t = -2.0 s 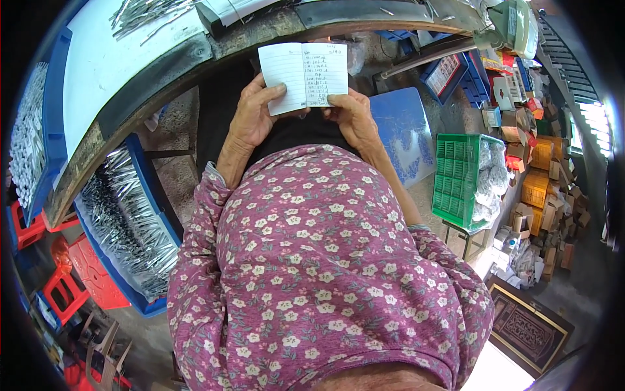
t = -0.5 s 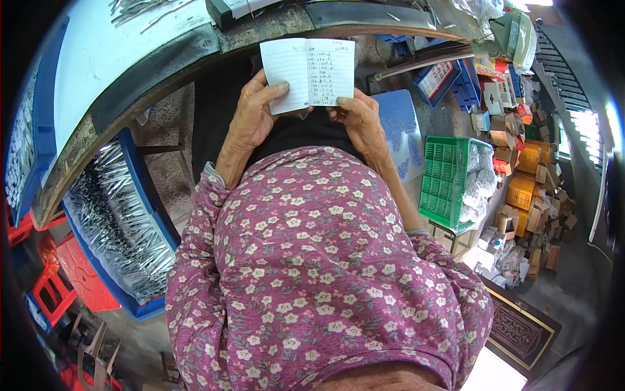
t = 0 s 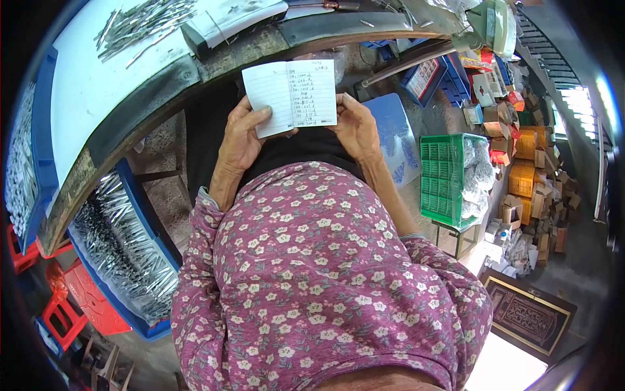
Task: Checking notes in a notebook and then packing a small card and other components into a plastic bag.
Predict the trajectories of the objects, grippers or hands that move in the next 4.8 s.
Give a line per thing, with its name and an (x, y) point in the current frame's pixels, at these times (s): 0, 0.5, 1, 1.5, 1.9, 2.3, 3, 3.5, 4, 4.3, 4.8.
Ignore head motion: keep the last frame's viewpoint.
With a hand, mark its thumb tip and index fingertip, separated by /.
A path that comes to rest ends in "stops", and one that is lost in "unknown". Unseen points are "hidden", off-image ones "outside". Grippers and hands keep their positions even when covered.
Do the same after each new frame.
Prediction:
small notebook with illustrated cover: (290, 96) (291, 97) (293, 99) (294, 103) (296, 105) (301, 101) (301, 131) (303, 128) (315, 113) (351, 89) (370, 126)
clear plastic bag: hidden hidden hidden hidden (251, 90) (253, 85) (257, 88) (252, 94) (267, 106) (307, 105) (303, 96)
left hand: (268, 107)/(274, 91) (269, 108)/(274, 91) (268, 111)/(274, 92) (266, 115)/(277, 96) (267, 116)/(277, 94) (284, 120)/(283, 95) (293, 131)/(281, 100) (282, 125)/(266, 102) (257, 112)/(239, 88) (297, 105)/(289, 76) (341, 111)/(345, 87)
right hand: (348, 96)/(328, 100) (341, 101)/(326, 101) (323, 108)/(320, 106) (314, 113)/(305, 103) (314, 113)/(306, 102) (322, 110)/(312, 101) (310, 136)/(298, 127) (314, 128)/(302, 125) (333, 111)/(319, 110) (362, 102)/(351, 99) (371, 141)/(370, 142)

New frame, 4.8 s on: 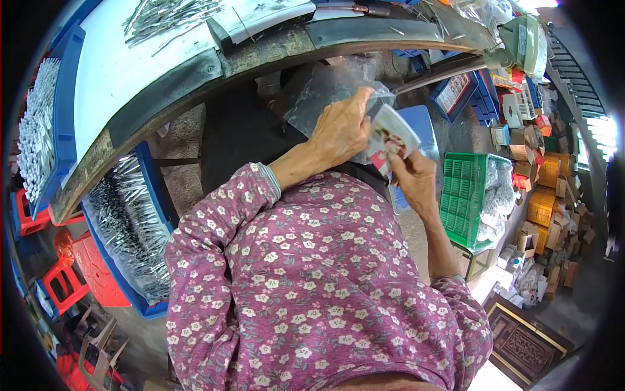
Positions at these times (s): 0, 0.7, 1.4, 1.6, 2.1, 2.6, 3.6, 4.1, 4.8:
small notebook with illustrated cover: (393, 137) (388, 129) (328, 97) (321, 86) (313, 89) (311, 91) (316, 98) (308, 133) (335, 111)
clear plastic bag: (327, 100) (328, 111) (329, 107) (331, 110) (351, 131) (355, 131) (356, 131) (368, 133) (377, 142)
left hand: (364, 119)/(370, 94) (385, 153)/(397, 137) (388, 146)/(400, 141) (392, 157)/(405, 155) (289, 102)/(287, 95) (294, 105)/(293, 99) (300, 117)/(300, 106) (293, 103)/(304, 106) (326, 114)/(335, 102)
right hand: (393, 152)/(391, 153) (391, 149)/(383, 156) (347, 128)/(336, 125) (347, 132)/(338, 129) (327, 114)/(326, 102) (334, 106)/(330, 116) (336, 97)/(336, 89) (327, 152)/(315, 140) (356, 133)/(354, 115)

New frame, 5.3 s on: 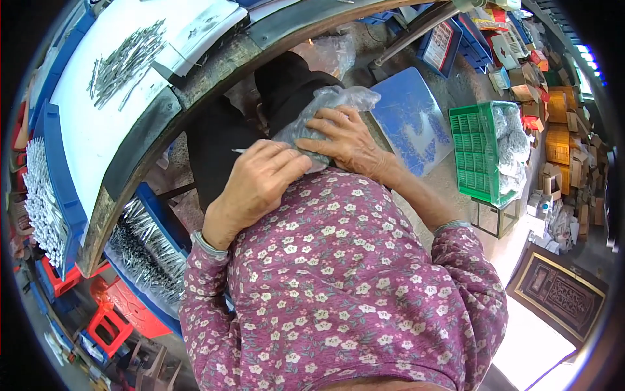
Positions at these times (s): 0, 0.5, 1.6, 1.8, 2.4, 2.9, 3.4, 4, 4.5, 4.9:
small notebook with illustrated cover: (283, 156) (287, 164) (278, 160) (274, 153) (282, 135) (324, 132) (318, 125) (315, 110) (304, 110) (318, 120)
clear plastic bag: (317, 117) (321, 138) (323, 136) (321, 127) (323, 103) (340, 94) (338, 96) (327, 98) (318, 121) (325, 134)
left hand: (293, 173)/(307, 161) (313, 193)/(324, 186) (303, 195)/(313, 188) (301, 191)/(311, 184) (294, 162)/(312, 155) (317, 127)/(336, 111) (315, 122)/(310, 85) (298, 130)/(297, 117) (307, 121)/(308, 110) (317, 131)/(317, 117)
right hand: (326, 149)/(304, 142) (361, 131)/(343, 114) (335, 85)/(333, 84) (343, 70)/(341, 66) (327, 126)/(320, 123) (334, 148)/(321, 130) (324, 153)/(325, 121) (327, 135)/(327, 119) (329, 132)/(338, 119) (334, 140)/(328, 131)

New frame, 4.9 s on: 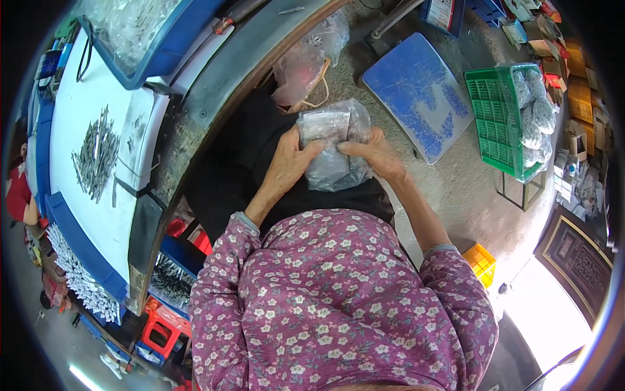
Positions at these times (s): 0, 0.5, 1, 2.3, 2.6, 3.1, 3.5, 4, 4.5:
small notebook with illustrated cover: (324, 130) (307, 92) hidden hidden hidden hidden hidden hidden hidden
clear plastic bag: (334, 145) (312, 98) hidden hidden hidden hidden hidden hidden hidden
crumpled pinkish plastic bag: (297, 72) (297, 72) (324, 56) (312, 75) (333, 71) (341, 65) (348, 60) (346, 64) hidden
left hand: (324, 145)/(323, 127) (280, 136)/(279, 118) (294, 136)/(295, 123) (311, 136)/(312, 125) (337, 131)/(336, 122) (339, 132)/(338, 122) (334, 133)/(335, 122) (337, 132)/(340, 116) (296, 151)/(299, 142)
right hand: (344, 149)/(337, 138) (315, 100)/(313, 99) (274, 107)/(280, 101) (268, 133)/(257, 120) (291, 128)/(287, 118) (284, 119)/(284, 116) (284, 111)/(278, 104) (242, 95)/(243, 96) (305, 90)/(292, 95)

